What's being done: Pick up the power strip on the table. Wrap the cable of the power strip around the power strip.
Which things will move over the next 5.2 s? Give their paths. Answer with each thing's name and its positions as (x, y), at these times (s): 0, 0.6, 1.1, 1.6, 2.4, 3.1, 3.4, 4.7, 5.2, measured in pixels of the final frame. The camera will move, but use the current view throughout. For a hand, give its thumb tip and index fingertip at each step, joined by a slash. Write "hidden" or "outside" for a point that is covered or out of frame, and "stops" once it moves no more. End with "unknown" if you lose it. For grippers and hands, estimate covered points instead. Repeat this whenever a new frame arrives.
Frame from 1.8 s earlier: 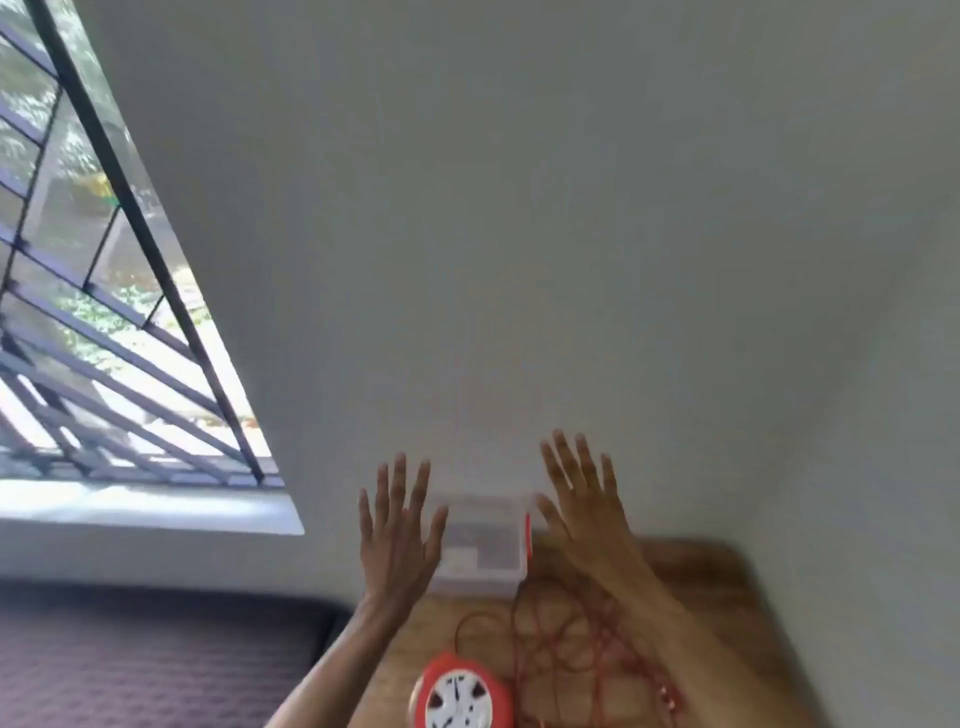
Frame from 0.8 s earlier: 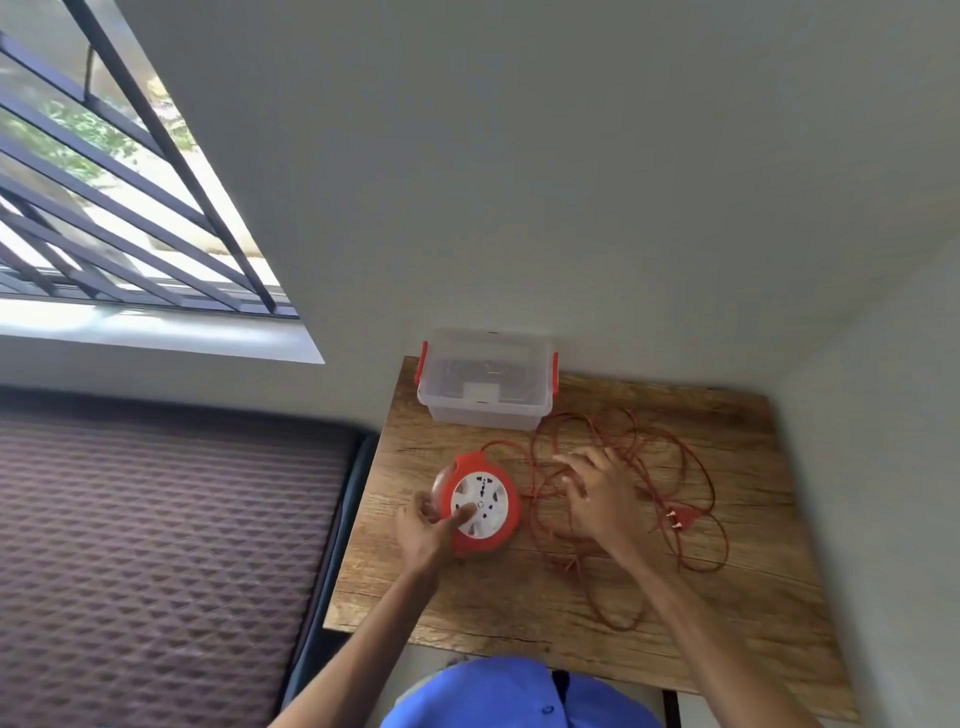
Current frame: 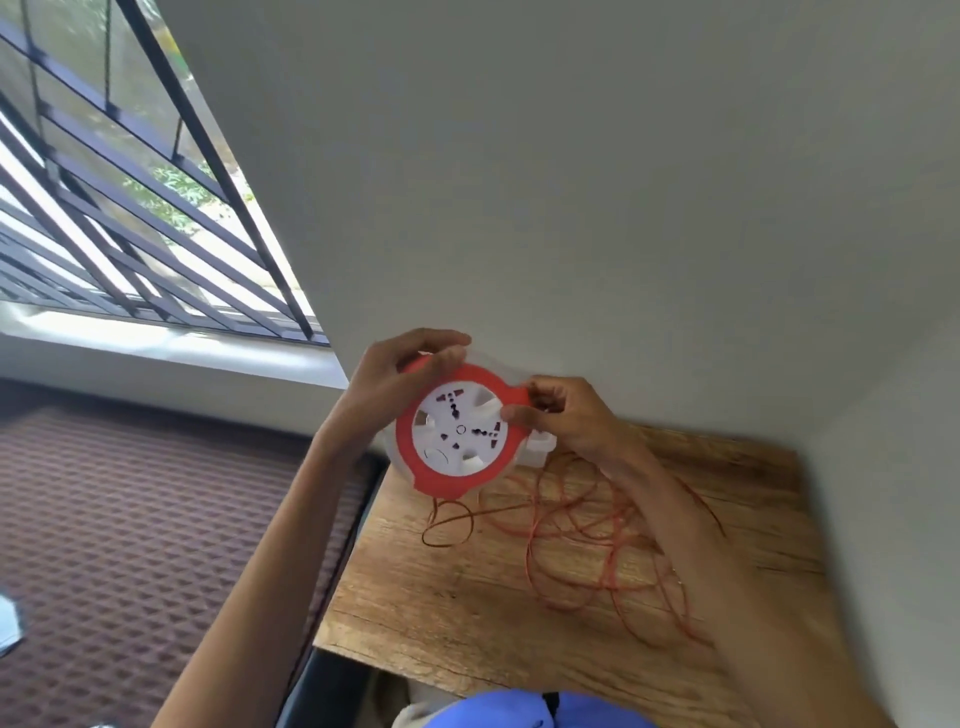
red and white round power strip reel with cord: (458, 428) (450, 416) (453, 411) (443, 390) (457, 387) (460, 372) (461, 386) (471, 400) (468, 394)
left hand: (462, 346)/(466, 335) (388, 382)/(464, 370) (437, 362)/(487, 363) (430, 365)/(474, 345) (450, 358)/(484, 338) (442, 334)/(493, 329) (434, 341)/(498, 350) (450, 360)/(489, 369) (444, 353)/(500, 358)
right hand: (502, 409)/(502, 403) (490, 378)/(513, 375) (473, 440)/(445, 397) (481, 392)/(472, 436) (509, 375)/(478, 352) (496, 410)/(478, 373) (529, 408)/(478, 411) (474, 399)/(463, 396) (488, 409)/(468, 358)

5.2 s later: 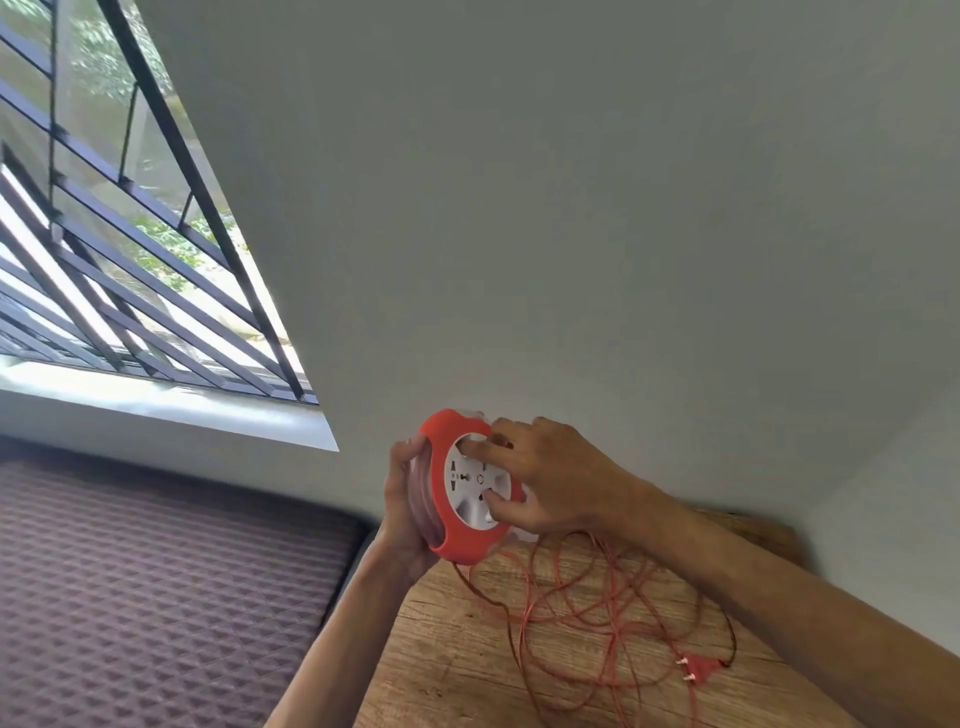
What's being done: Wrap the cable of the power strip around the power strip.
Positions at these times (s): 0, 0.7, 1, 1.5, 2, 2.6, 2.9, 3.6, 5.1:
red and white round power strip reel with cord: (465, 485) (470, 480) (458, 478) (471, 470) (470, 477) (465, 464) (469, 471) (476, 482) (470, 479)
right hand: (484, 494)/(465, 439) (484, 426)/(516, 490) (481, 507)/(460, 471) (495, 424)/(505, 494) (486, 485)/(458, 457) (488, 462)/(487, 440) (491, 494)/(473, 447) (497, 504)/(471, 471) (521, 494)/(480, 476)

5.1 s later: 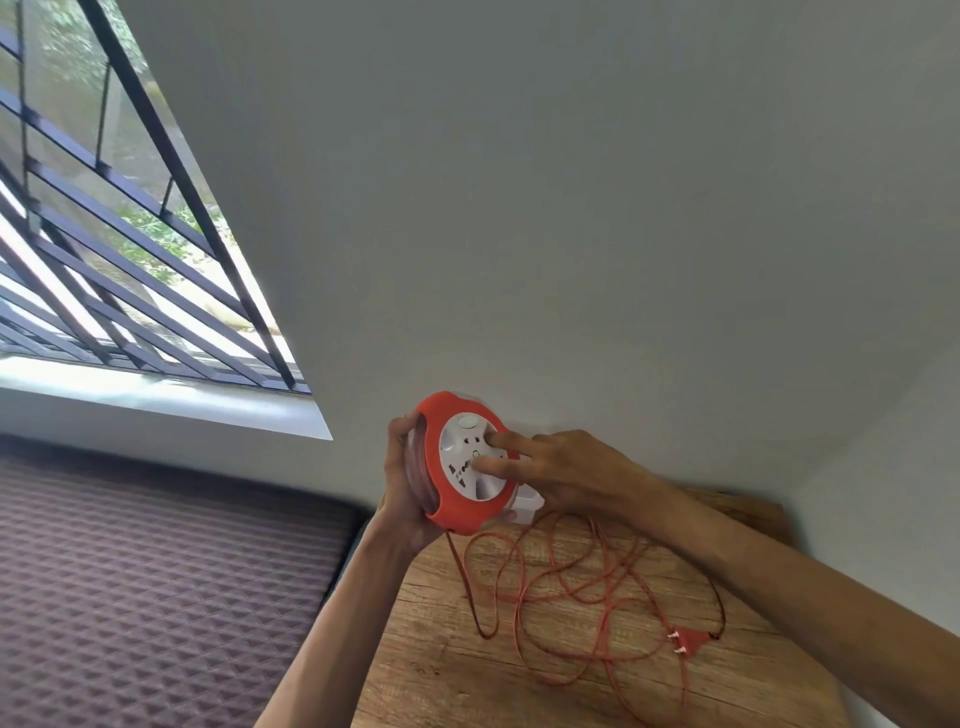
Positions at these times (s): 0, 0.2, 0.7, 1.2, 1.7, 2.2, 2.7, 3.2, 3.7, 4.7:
red and white round power strip reel with cord: (462, 462) (467, 466) (476, 455) (467, 464) (477, 474) (461, 454) (470, 464) (477, 477) (471, 464) (481, 472)
left hand: (427, 411)/(495, 428) (436, 413)/(497, 424) (449, 406)/(499, 414) (443, 417)/(489, 422) (453, 421)/(508, 433) (433, 407)/(482, 410) (436, 418)/(495, 426) (451, 421)/(500, 434) (442, 412)/(495, 425) (467, 433)/(512, 440)
right hand: (513, 476)/(472, 459) (511, 486)/(471, 472) (495, 485)/(461, 445) (496, 478)/(490, 432) (493, 497)/(468, 457) (483, 466)/(476, 443) (484, 513)/(463, 484) (517, 498)/(491, 508) (488, 472)/(467, 414) (498, 426)/(518, 491)

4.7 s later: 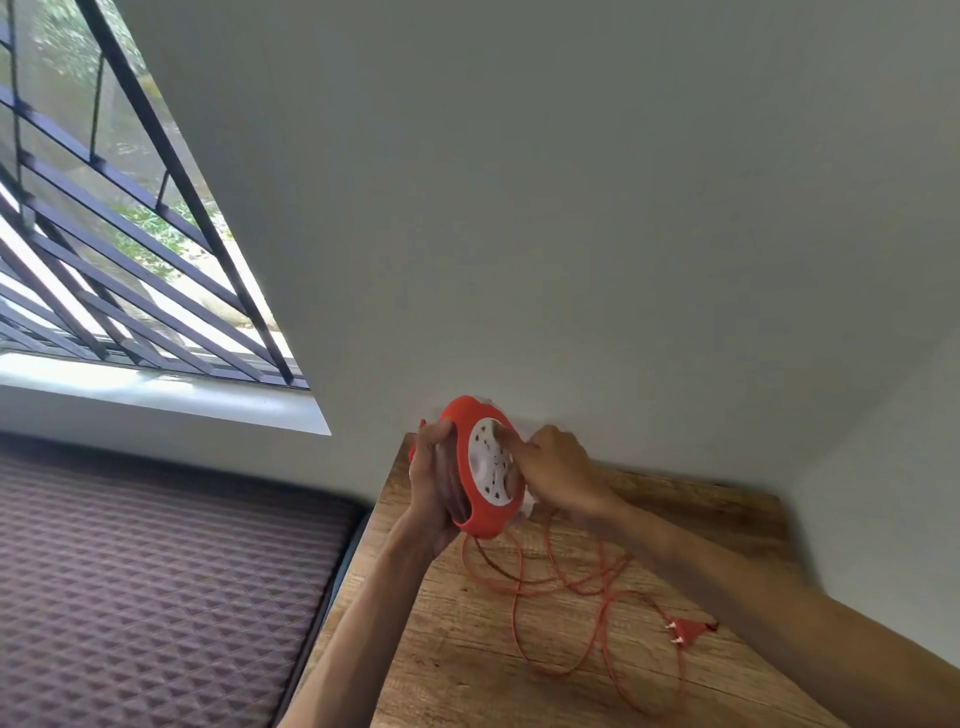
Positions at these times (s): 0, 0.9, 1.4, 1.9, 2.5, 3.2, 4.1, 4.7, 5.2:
red and white round power strip reel with cord: (480, 465) (462, 463) (472, 469) (456, 447) (482, 487) (472, 467) (472, 459) (479, 491) (477, 467)
left hand: (466, 427)/(510, 434) (428, 412)/(492, 428) (444, 414)/(499, 425) (436, 401)/(481, 404) (463, 425)/(518, 453) (456, 419)/(500, 432) (460, 417)/(500, 432) (461, 436)/(508, 460) (460, 417)/(505, 433)
right hand: (497, 419)/(516, 484) (490, 496)/(472, 470) (478, 492)/(466, 438) (482, 466)/(481, 465) (531, 512)/(496, 508) (487, 493)/(485, 425) (483, 442)/(487, 485) (517, 513)/(478, 503) (494, 484)/(499, 476)

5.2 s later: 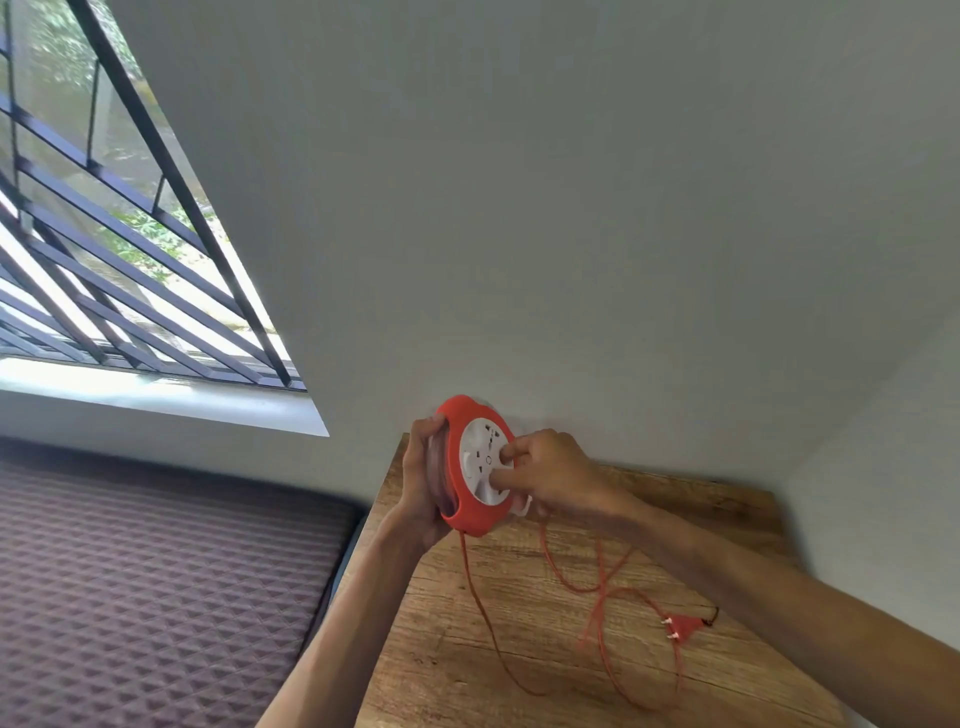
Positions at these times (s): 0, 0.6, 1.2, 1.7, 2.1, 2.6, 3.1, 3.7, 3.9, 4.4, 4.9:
red and white round power strip reel with cord: (473, 464) (478, 484) (480, 455) (478, 478) (481, 477) (470, 461) (467, 465) (472, 489) (477, 494) (477, 494) (474, 476)
left hand: (454, 415)/(500, 430) (450, 428)/(510, 455) (445, 415)/(505, 427) (440, 425)/(497, 449) (449, 423)/(502, 450) (450, 417)/(493, 429) (436, 424)/(488, 431) (447, 431)/(504, 458) (455, 434)/(510, 465) (458, 434)/(506, 465) (442, 427)/(499, 448)
right hand: (489, 481)/(494, 473) (520, 497)/(479, 499) (512, 417)/(513, 473) (541, 507)/(506, 491) (546, 494)/(496, 490) (484, 459)/(485, 448) (483, 487)/(496, 484) (535, 505)/(479, 511) (543, 502)/(488, 522) (553, 501)/(495, 515) (473, 483)/(467, 432)

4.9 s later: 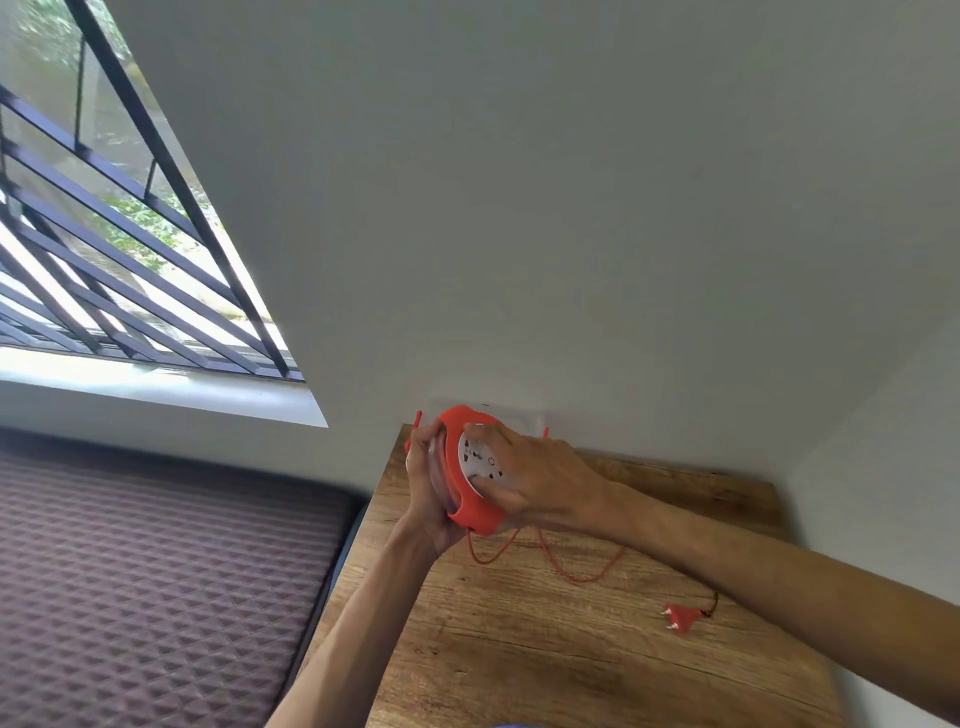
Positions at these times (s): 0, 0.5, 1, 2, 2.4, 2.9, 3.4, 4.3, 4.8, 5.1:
left hand: (442, 419)/(499, 440) (456, 422)/(501, 434) (429, 418)/(483, 436) (446, 408)/(506, 424) (459, 408)/(495, 414) (457, 413)/(510, 439) (446, 408)/(491, 416) (460, 408)/(511, 438) (461, 405)/(502, 438) (459, 413)/(510, 444)
right hand: (473, 475)/(467, 424) (491, 423)/(507, 451) (509, 497)/(477, 486) (460, 426)/(492, 441) (511, 433)/(498, 478) (537, 500)/(501, 487) (512, 449)/(506, 458) (521, 468)/(488, 483) (493, 491)/(474, 450) (488, 487)/(476, 440)

